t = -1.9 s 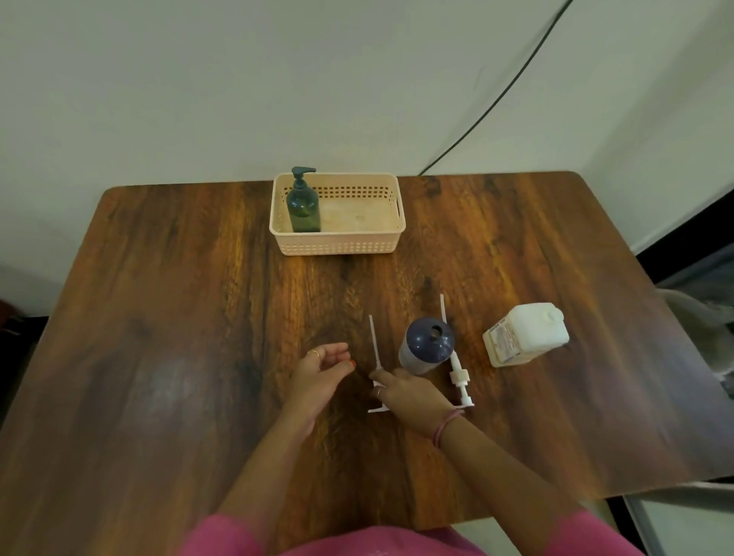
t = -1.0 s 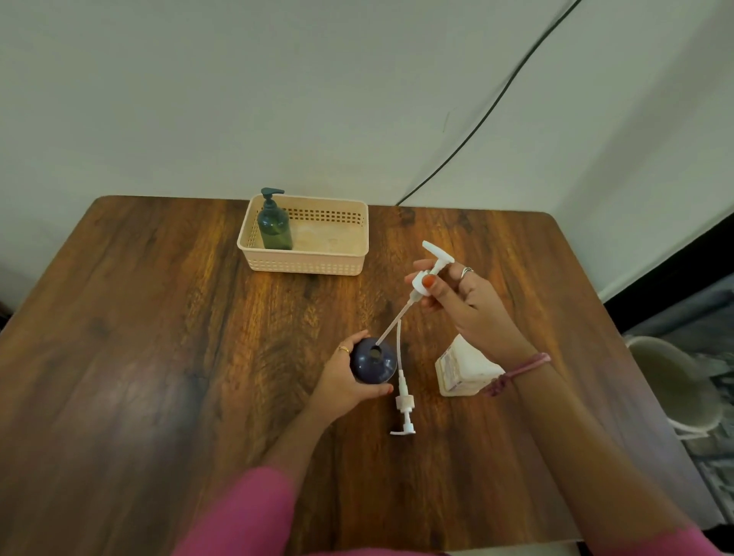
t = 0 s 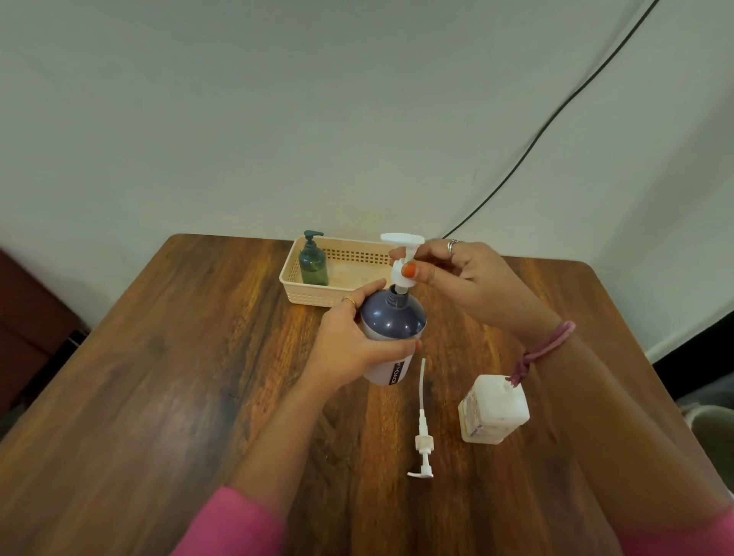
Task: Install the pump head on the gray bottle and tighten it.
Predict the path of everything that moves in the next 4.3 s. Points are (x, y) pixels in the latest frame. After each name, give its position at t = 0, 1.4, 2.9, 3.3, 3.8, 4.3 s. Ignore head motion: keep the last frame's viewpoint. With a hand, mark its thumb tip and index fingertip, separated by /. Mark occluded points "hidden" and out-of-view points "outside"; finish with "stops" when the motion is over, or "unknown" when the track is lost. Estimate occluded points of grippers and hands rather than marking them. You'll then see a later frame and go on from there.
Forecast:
gray bottle with dark blue top: (390, 334) (349, 308) (340, 304) (333, 299) (364, 267) (372, 252)
white pump head with shorter tube: (403, 271) (351, 255) (348, 262) (329, 254) (374, 234) (379, 232)
left hand: (413, 348)/(385, 282) (373, 315)/(352, 254) (372, 315)/(332, 253) (347, 311)/(330, 250) (359, 277)/(342, 237) (332, 320)/(332, 309)
right hand: (408, 269)/(393, 257) (335, 277)/(344, 239) (332, 274)/(351, 244) (349, 317)/(368, 249) (343, 279)/(373, 236) (357, 263)/(382, 236)

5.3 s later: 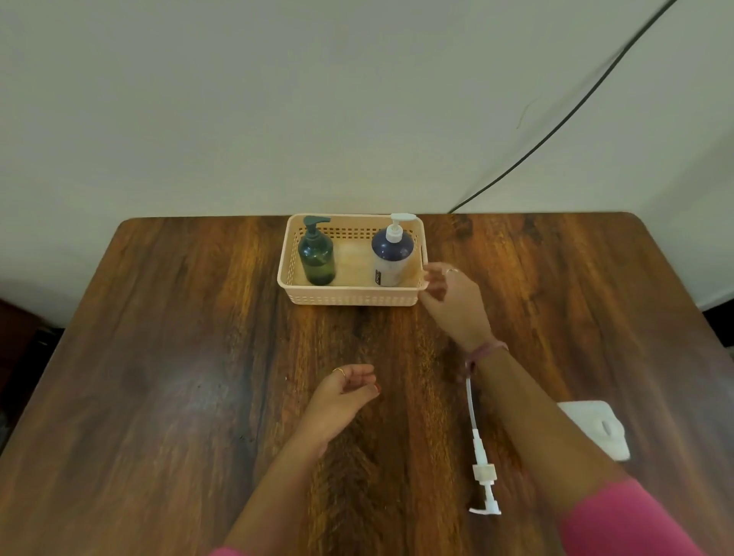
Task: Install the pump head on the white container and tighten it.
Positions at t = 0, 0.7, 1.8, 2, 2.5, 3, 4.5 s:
white pump head with long tube: (484, 470) (484, 466) outside outside (721, 388) outside outside
white rectangular container: (591, 432) (591, 432) (592, 445) (604, 447) (667, 450) (689, 473) (693, 460)
left hand: (378, 387)/(377, 369) (450, 452)/(445, 426) (606, 467)/(563, 393) (615, 466)/(574, 394) (675, 453)/(632, 373) (699, 466)/(646, 386) (723, 464)/(641, 351)
right hand: (425, 295)/(425, 274) (498, 484)/(467, 470) outside outside/(704, 371) outside/(682, 362) outside outside/(727, 334)

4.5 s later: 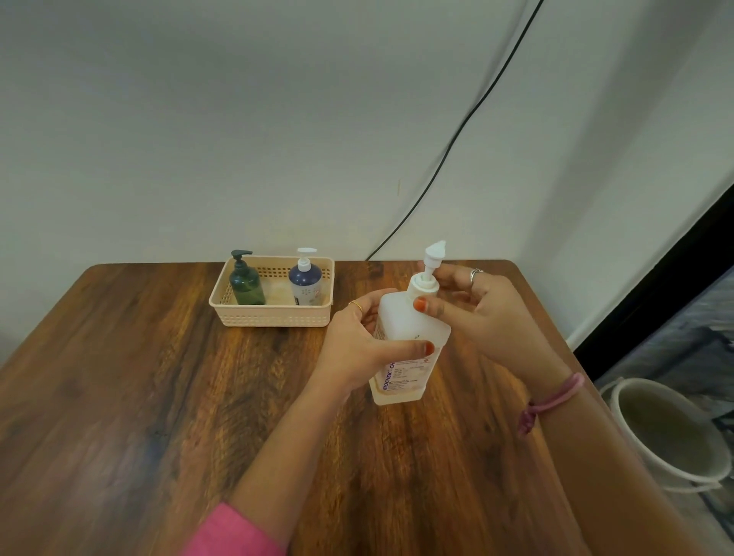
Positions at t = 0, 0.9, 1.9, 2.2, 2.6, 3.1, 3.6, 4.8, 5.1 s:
right hand: (416, 303)/(419, 270) (406, 312)/(411, 273) (402, 297)/(432, 277) (401, 303)/(420, 270) (423, 293)/(418, 264) (403, 299)/(417, 275) (395, 300)/(415, 273) (407, 307)/(412, 277) (404, 307)/(426, 280)

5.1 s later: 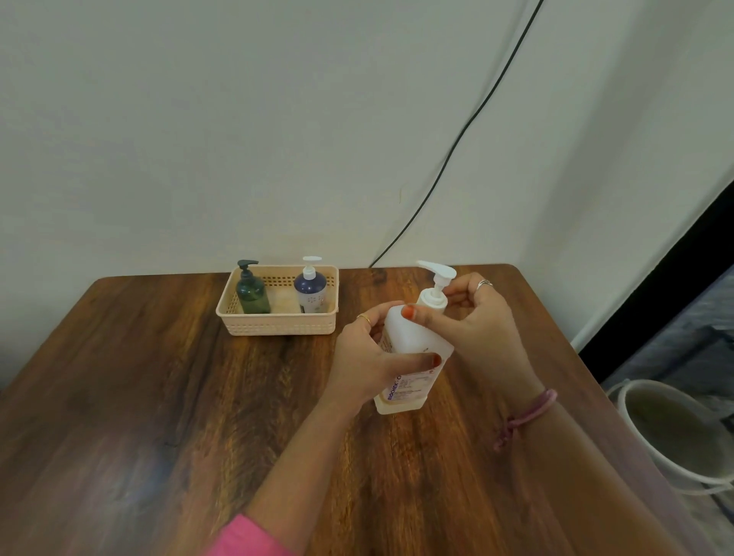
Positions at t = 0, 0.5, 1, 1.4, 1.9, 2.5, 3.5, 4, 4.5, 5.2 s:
right hand: (413, 311)/(432, 284) (411, 308)/(442, 285) (407, 303)/(439, 284) (421, 304)/(423, 278) (411, 311)/(429, 281) (415, 314)/(412, 284) (403, 310)/(433, 288) (406, 314)/(423, 292) (399, 315)/(420, 287) (413, 315)/(408, 295)

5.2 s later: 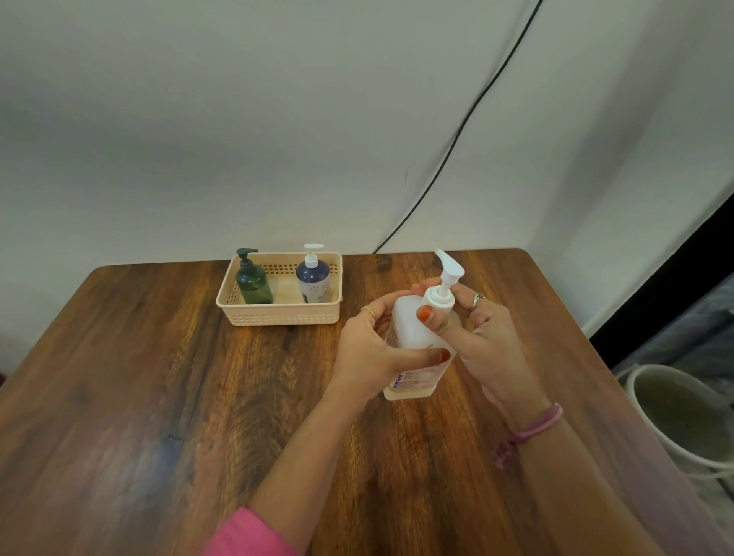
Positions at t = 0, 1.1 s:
white pump head with long tube: (438, 298) (404, 260)
white rectangular container: (419, 346) (395, 296)
left hand: (446, 351)/(414, 298) (374, 315)/(356, 289)
right hand: (423, 313)/(417, 289) (377, 304)/(409, 280)

